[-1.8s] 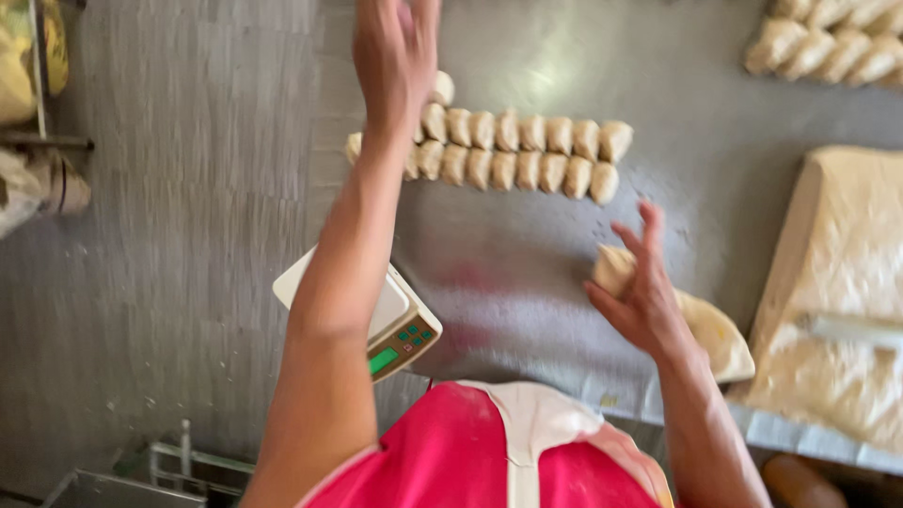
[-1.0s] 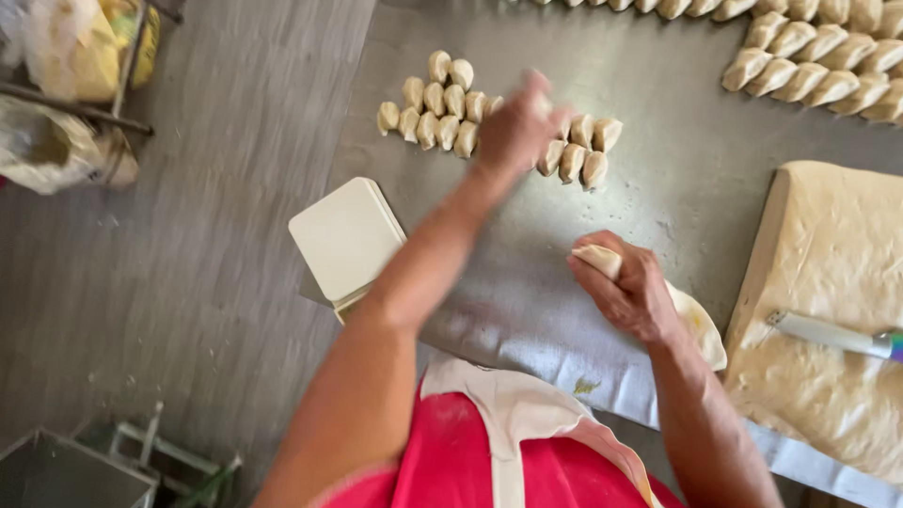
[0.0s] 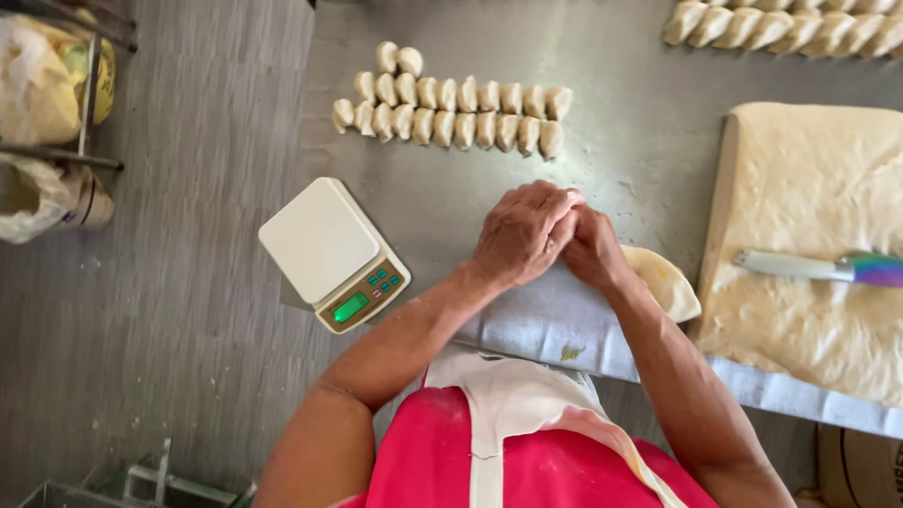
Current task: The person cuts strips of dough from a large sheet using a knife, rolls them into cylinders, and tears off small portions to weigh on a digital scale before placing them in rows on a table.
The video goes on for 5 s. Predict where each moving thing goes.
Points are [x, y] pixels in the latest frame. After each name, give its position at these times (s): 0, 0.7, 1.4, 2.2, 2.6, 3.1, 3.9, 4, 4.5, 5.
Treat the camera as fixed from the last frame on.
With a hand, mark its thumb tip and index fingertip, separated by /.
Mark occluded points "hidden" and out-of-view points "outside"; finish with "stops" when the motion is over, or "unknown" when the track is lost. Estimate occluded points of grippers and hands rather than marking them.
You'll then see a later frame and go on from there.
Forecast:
short dough log: [635, 265] [694, 297] [674, 259] [679, 280] [679, 290] [710, 255] [646, 268] [649, 301] [687, 309] [689, 275]
small dough piece: hidden hidden hidden hidden hidden hidden hidden [648, 219] [583, 86] hidden
left hand: [570, 220]/[568, 200] outside/[365, 3] [616, 180]/[607, 168] unknown
right hand: [552, 234]/[555, 219] [608, 262]/[616, 250] [591, 222]/[589, 223] [614, 275]/[647, 220] [603, 267]/[612, 235] [701, 218]/[700, 213] [606, 241]/[619, 205] [612, 235]/[612, 228] [674, 283]/[674, 271] [657, 278]/[713, 205]

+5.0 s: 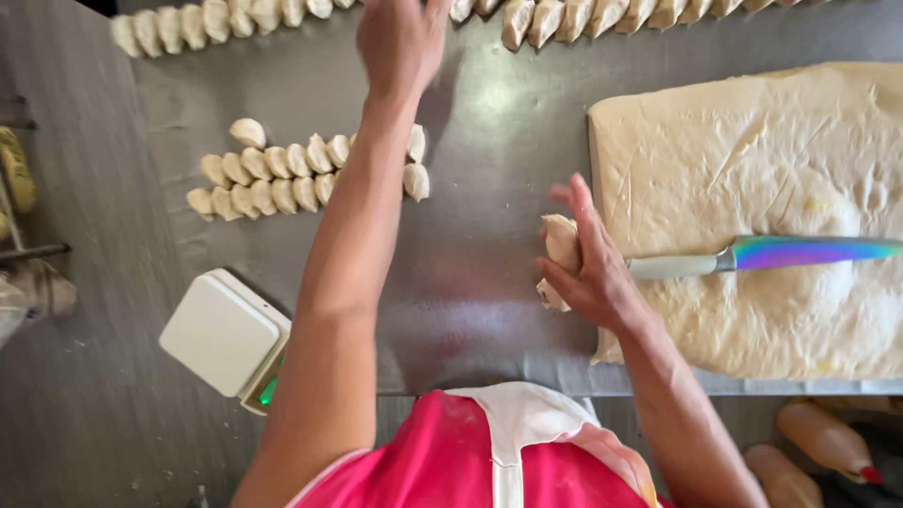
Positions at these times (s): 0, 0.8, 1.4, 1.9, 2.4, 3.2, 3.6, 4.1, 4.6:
short dough log: [560, 257] [547, 201] [529, 212] [514, 246] [496, 239] [507, 264] [514, 303] [513, 318] [495, 269]
small dough piece: hidden hidden hidden hidden hidden hidden [478, 196] [387, 112] hidden
left hand: [447, 13]/[430, 2] [476, 39]/[452, 19] [503, 153]/[500, 128] [477, 99]/[452, 85] [406, 9]/[389, 15] [495, 238]/[486, 222] [493, 203]/[485, 187] [375, 99]/[377, 92] [347, 5]/[345, 14]
right hand: [536, 263]/[568, 184] [526, 209]/[526, 199] [522, 226]/[538, 134] [489, 239]/[488, 228] [461, 212]/[451, 175] [485, 254]/[481, 216] [484, 314]/[495, 297] [477, 322]/[465, 285] [481, 183]/[479, 135]

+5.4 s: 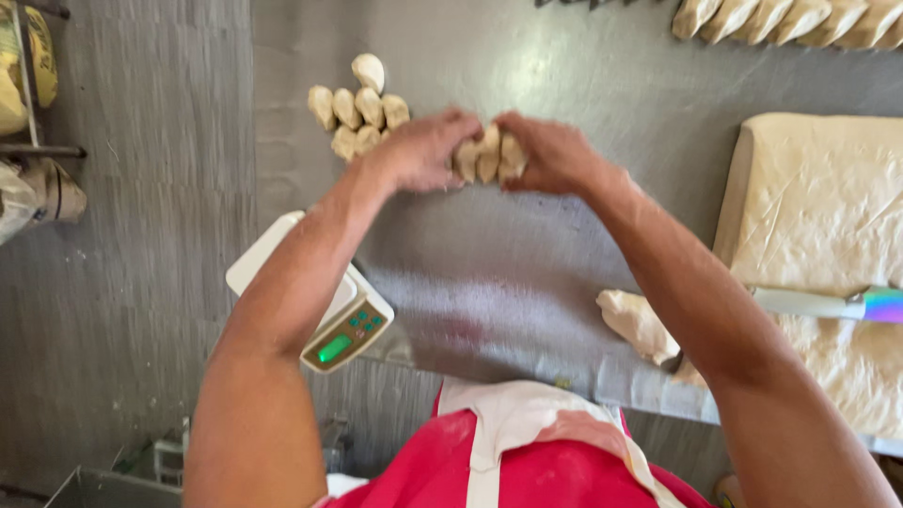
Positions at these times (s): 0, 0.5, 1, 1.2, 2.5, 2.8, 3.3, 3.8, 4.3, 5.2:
short dough log: [638, 325] [638, 325] [638, 325] [638, 325] [638, 325] [638, 325] [592, 316] [572, 191] [575, 282] [506, 350]
large bunch of dough pieces: [485, 154] outside hidden hidden hidden hidden hidden hidden hidden hidden
right hand: [503, 200]/[494, 136] [605, 56]/[611, 8] [569, 47]/[580, 13] [435, 158]/[443, 100] [588, 69]/outside [735, 307]/[758, 251] [636, 330]/[618, 301] [577, 169]/[608, 124] [527, 282]/[532, 233] [486, 356]/[493, 345]

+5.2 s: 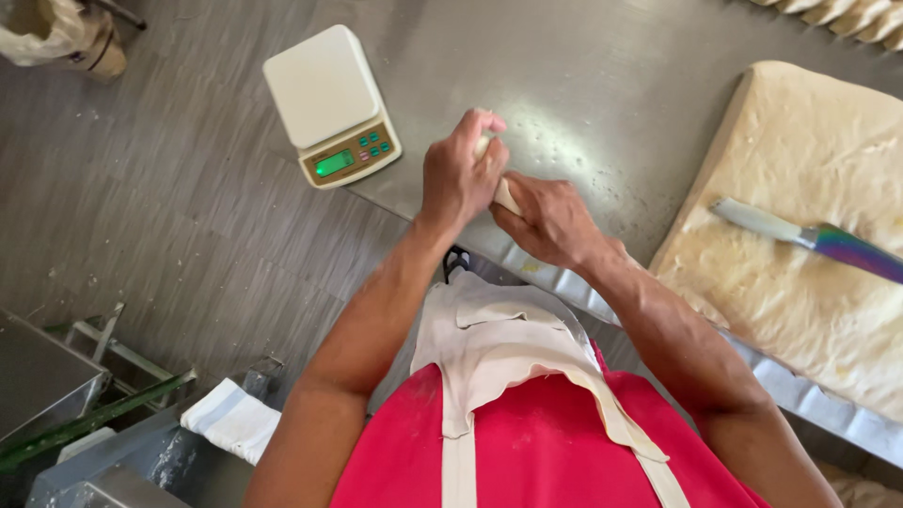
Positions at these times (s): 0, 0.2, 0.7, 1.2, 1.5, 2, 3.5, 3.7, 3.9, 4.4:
short dough log: [519, 206] [587, 168] [674, 110] [682, 122] [709, 133] [762, 175] [716, 200] [626, 201] [623, 184] [765, 183]
small dough piece: [483, 144] [415, 148] [372, 62] [372, 62] [384, 91] outside hidden hidden hidden hidden
left hand: [492, 143]/[484, 129] [412, 114]/[414, 109] [350, 71]/[320, 40] [362, 69]/[327, 33] [386, 86]/[386, 71] outside [594, 6]/[575, 2] [588, 216]/[581, 195] [593, 188]/[590, 172] [555, 31]/[556, 11]
right hand: [495, 226]/[503, 215] [585, 195]/[578, 185] [738, 141]/[735, 157] [759, 156]/[747, 172] [726, 190]/[700, 194] [693, 249]/[689, 242] [615, 257]/[674, 195] [562, 237]/[596, 165] [554, 214]/[559, 177] [638, 230]/[640, 219]

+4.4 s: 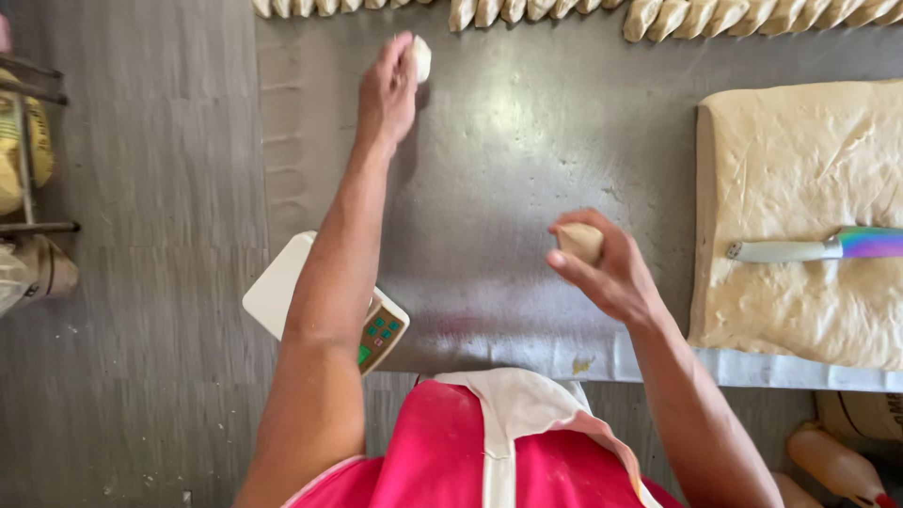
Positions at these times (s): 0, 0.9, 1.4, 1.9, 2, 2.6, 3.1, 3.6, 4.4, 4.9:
short dough log: [578, 243] [505, 190] [594, 235] [475, 178] [464, 160] [549, 199] [493, 186] [477, 203] hidden hidden
rainbow-bladed knife: [844, 246] [844, 246] [844, 246] [844, 246] [844, 246] [844, 246] [844, 246] [844, 246] [844, 246] outside
small dough piece: hidden [471, 151] [421, 37] hidden hidden hidden hidden hidden hidden hidden
left hand: [419, 73]/[413, 54] [489, 139]/[481, 129] [410, 35]/[405, 26] [485, 182]/[475, 150] [485, 168]/[477, 139] [381, 53]/[371, 45] [445, 157]/[439, 124] [472, 143]/[462, 128] outside outside
right hand: [542, 259]/[545, 242] [472, 189]/[477, 193] [555, 247]/[572, 191] [465, 199]/[470, 114] [464, 186]/[465, 145] [510, 238]/[515, 185] [501, 206]/[516, 116] [457, 225]/[464, 225] [689, 336]/[693, 339] [776, 282]/[749, 282]

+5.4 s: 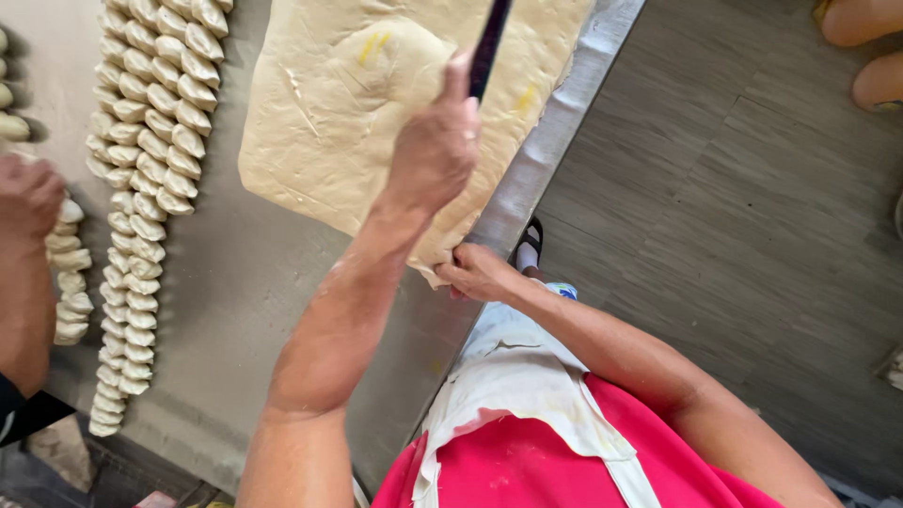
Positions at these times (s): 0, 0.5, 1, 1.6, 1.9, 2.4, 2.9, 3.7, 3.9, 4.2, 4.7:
rainbow-bladed knife: [487, 49] [472, 130] [463, 175] [342, 165] [213, 456] stops
long dough strip: hidden hidden hidden [470, 189] [480, 155] [461, 253] [412, 388] [334, 438] [363, 413] [338, 439] [308, 485]
left hand: [466, 109]/[461, 70] [505, 10]/outside [426, 240]/[442, 183] [393, 250]/[351, 200] [504, 313]/[443, 274] [441, 323]/[415, 276] [369, 466]/[356, 445] [300, 490]/[280, 472] [286, 498]/[274, 488] [290, 495]/[284, 485] [256, 488]/[255, 486]
right hand: [439, 271]/[444, 284] [446, 261]/[460, 271] [472, 219]/[471, 224] [562, 247]/[554, 215] unknown

